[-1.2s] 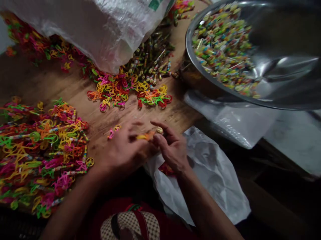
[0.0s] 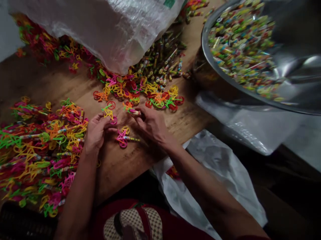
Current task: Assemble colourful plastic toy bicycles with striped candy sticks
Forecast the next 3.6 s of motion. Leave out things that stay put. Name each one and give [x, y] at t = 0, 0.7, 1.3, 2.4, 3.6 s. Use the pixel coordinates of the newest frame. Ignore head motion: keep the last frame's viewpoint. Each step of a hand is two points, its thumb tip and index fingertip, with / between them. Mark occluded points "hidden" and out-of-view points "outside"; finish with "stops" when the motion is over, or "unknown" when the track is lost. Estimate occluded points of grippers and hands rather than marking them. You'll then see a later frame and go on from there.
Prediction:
striped candy stick: [134, 112] [137, 126] [138, 131] hidden hidden
yellow toy bicycle with red and purple wheels: [109, 113] [127, 125] [132, 130] [74, 126] hidden
orange toy bicycle: hidden [144, 114] [144, 114] [149, 117] [125, 121]
left hand: [114, 117]/[108, 115] [129, 124]/[128, 125] [131, 129]/[133, 130] [77, 128]/[71, 127] [132, 124]/[129, 124]
right hand: [135, 116]/[131, 113] [138, 128]/[134, 126] [141, 133]/[137, 132] [148, 126]/[150, 119] [166, 109]/[161, 110]

